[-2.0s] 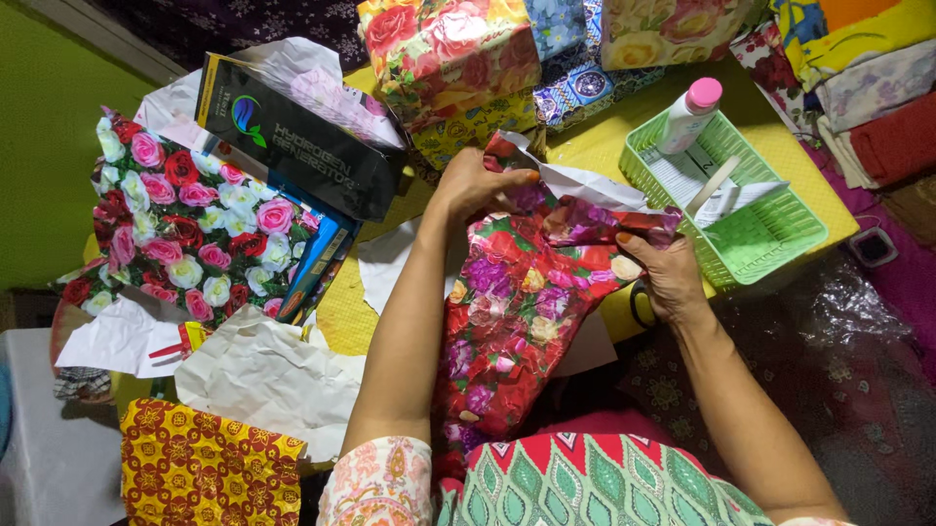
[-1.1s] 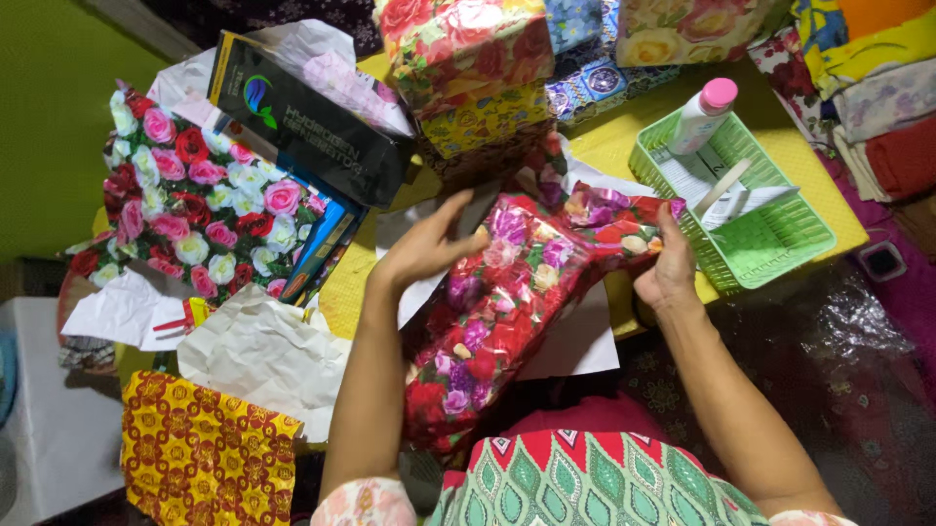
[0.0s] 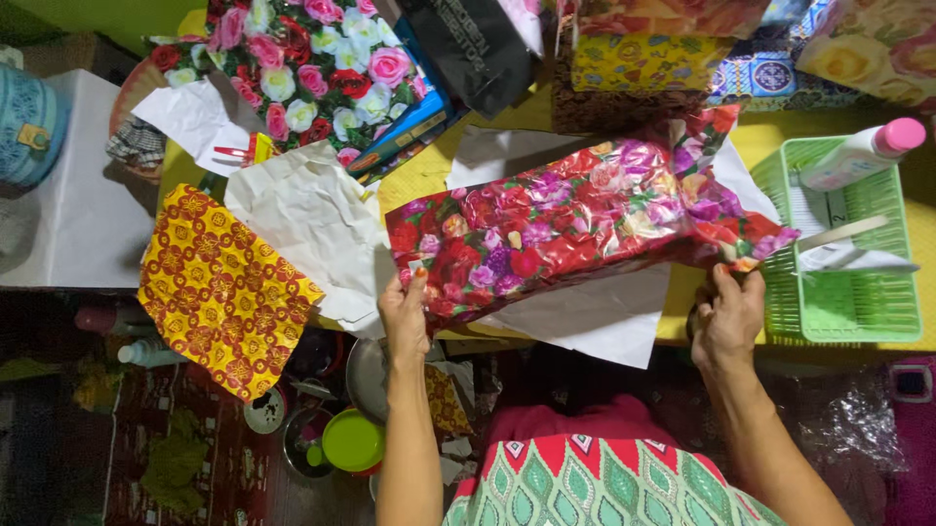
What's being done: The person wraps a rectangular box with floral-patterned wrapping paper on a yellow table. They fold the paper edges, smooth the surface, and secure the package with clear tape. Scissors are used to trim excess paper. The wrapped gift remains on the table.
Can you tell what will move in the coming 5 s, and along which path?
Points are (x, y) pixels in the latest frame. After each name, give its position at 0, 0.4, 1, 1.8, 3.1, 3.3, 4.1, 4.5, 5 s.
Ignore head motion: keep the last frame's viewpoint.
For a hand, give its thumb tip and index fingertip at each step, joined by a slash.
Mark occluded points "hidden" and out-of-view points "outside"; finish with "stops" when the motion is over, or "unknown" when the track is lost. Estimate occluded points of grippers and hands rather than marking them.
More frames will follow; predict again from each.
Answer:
box wrapped in red floral paper: (556, 226) (553, 223) (510, 228) (522, 227) (554, 252) (553, 250) (549, 249) (545, 241) (545, 236)
left hand: (426, 271)/(425, 263) (408, 278)/(420, 259) (382, 238)/(377, 217) (380, 227)/(381, 225) (364, 241)/(377, 227) (371, 256)/(376, 228) (451, 300)/(390, 197) (457, 318)/(478, 188) (457, 320)/(467, 201)
right hand: (716, 267)/(734, 253) (686, 290)/(735, 269) (707, 215)/(718, 205) (697, 190)/(695, 185) (711, 199)/(690, 202) (721, 200)/(699, 201) (598, 293)/(632, 222) (599, 309)/(624, 226) (605, 309)/(638, 240)

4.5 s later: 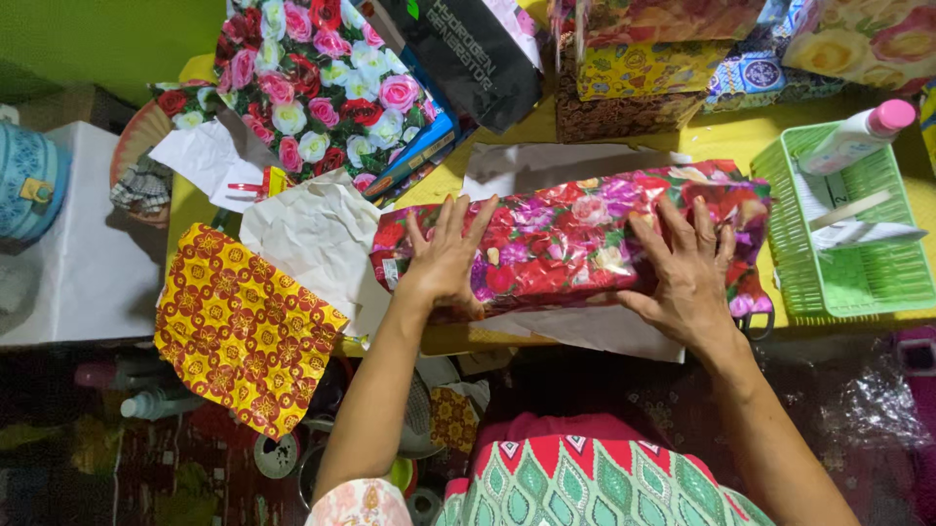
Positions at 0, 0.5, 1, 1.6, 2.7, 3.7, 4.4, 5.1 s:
box wrapped in red floral paper: (559, 241) (558, 236) (556, 230) (553, 237) (567, 228) (534, 247) (541, 244) (538, 237)
left hand: (478, 323)/(490, 196) (479, 325)/(481, 208) (485, 333)/(457, 264) (475, 314)/(399, 260) (438, 287)/(428, 287) (637, 258)/(626, 198) (647, 260)/(639, 203) (646, 257)/(639, 200)
right hand: (616, 302)/(634, 219) (620, 302)/(648, 232) (559, 315)/(571, 265) (562, 315)/(577, 263) (523, 321)/(521, 268) (648, 251)/(657, 202) (671, 208)/(647, 185) (671, 203)/(645, 187)

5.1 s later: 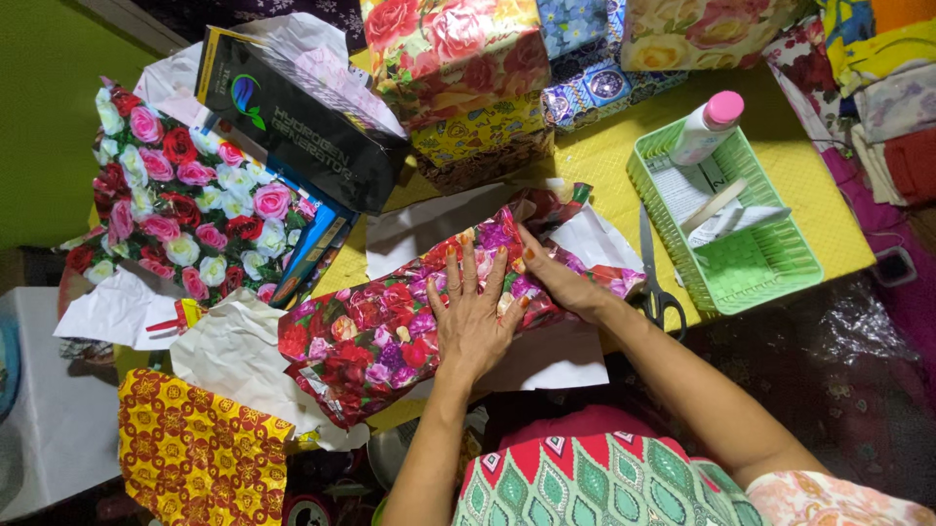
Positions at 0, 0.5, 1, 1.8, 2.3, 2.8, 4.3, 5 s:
left hand: (524, 303)/(502, 250) (522, 305)/(502, 252) (524, 306)/(505, 254) (524, 306)/(504, 253) (521, 305)/(503, 253) (563, 328)/(545, 258) (557, 315)/(544, 315) (547, 311)/(545, 308)
right hand: (525, 251)/(515, 226) (598, 344)/(565, 290) (602, 335)/(569, 301) (598, 279)/(596, 264) (573, 314)/(563, 281) (585, 327)/(551, 303) (599, 317)/(598, 304) (583, 281)/(588, 274)

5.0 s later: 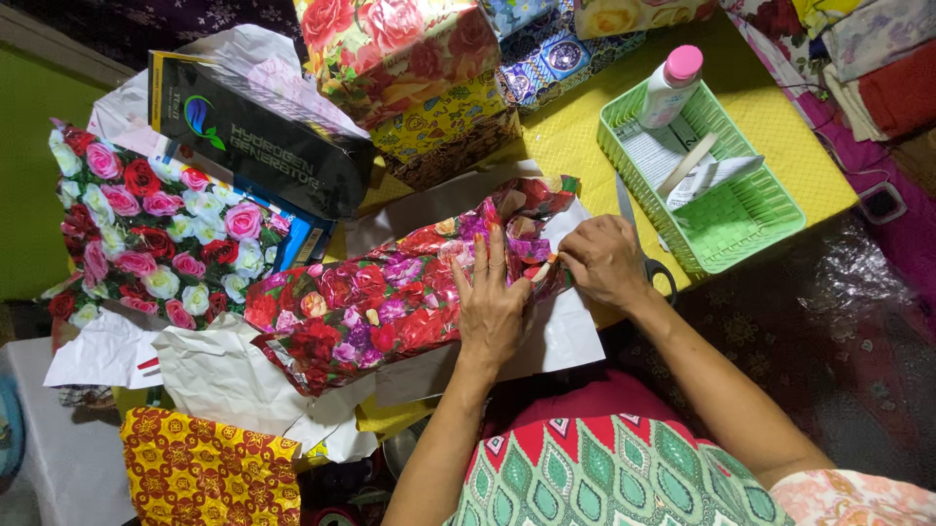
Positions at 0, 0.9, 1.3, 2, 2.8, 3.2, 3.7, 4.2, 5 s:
left hand: (525, 292)/(521, 289) (523, 295)/(523, 291) (529, 299)/(527, 295) (528, 311)/(522, 301) (511, 285)/(519, 256) (523, 283)/(523, 275) (521, 282)/(521, 264) (521, 283)/(519, 266) (520, 280)/(514, 251)
right hand: (559, 257)/(564, 249) (572, 307)/(556, 278) (566, 308)/(552, 292) (567, 300)/(544, 292) (520, 244)/(530, 227) (567, 264)/(583, 225) (589, 256)/(601, 251) (557, 277)/(554, 266) (511, 211)/(518, 203)

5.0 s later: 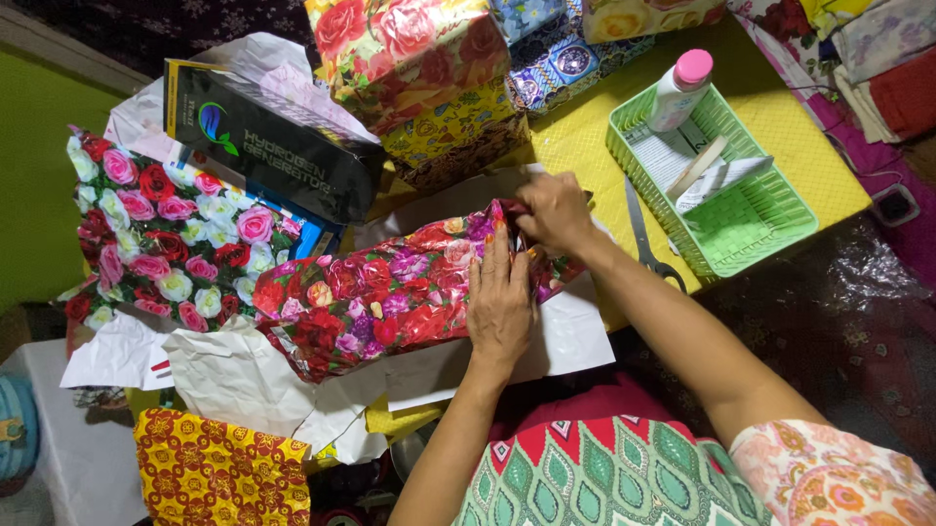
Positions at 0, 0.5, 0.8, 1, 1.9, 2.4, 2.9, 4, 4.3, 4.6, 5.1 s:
left hand: (526, 281)/(521, 252) (525, 279)/(520, 246) (523, 276)/(518, 247) (523, 277)/(520, 244) (522, 275)/(520, 263) (521, 281)/(519, 271) stops
right hand: (517, 213)/(524, 205) (538, 254)/(534, 224) (520, 241)/(528, 233) (533, 248)/(544, 229) (526, 269)/(522, 257) (581, 244)/(567, 229) (582, 248)/(593, 259) (556, 244)/(570, 249) (523, 240)/(549, 235) (522, 238)/(534, 231) (521, 239)/(534, 236)

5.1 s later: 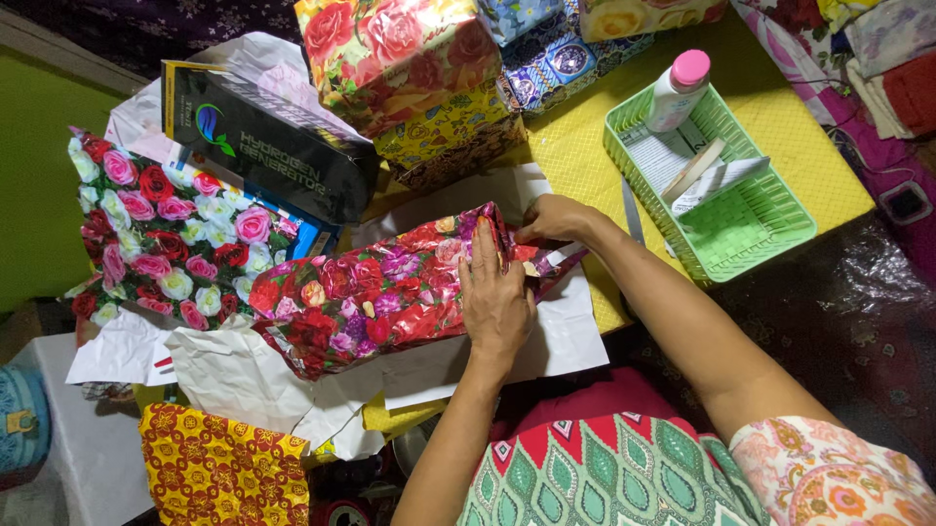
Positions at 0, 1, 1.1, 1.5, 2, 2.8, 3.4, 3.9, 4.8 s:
left hand: (524, 279)/(518, 276) (522, 290)/(512, 269) (536, 291)/(512, 260) (522, 277)/(510, 260) (532, 278)/(522, 271) (526, 277)/(520, 277) (520, 277)/(516, 285) (525, 276)/(519, 274) (540, 250)/(539, 244)
right hand: (521, 239)/(534, 236) (522, 259)/(536, 266) (523, 257)/(537, 268) (540, 232)/(526, 235) (553, 253)/(540, 235) (590, 247)/(591, 248) (609, 242)/(601, 231) (592, 254)/(587, 236) (581, 254)/(572, 231)

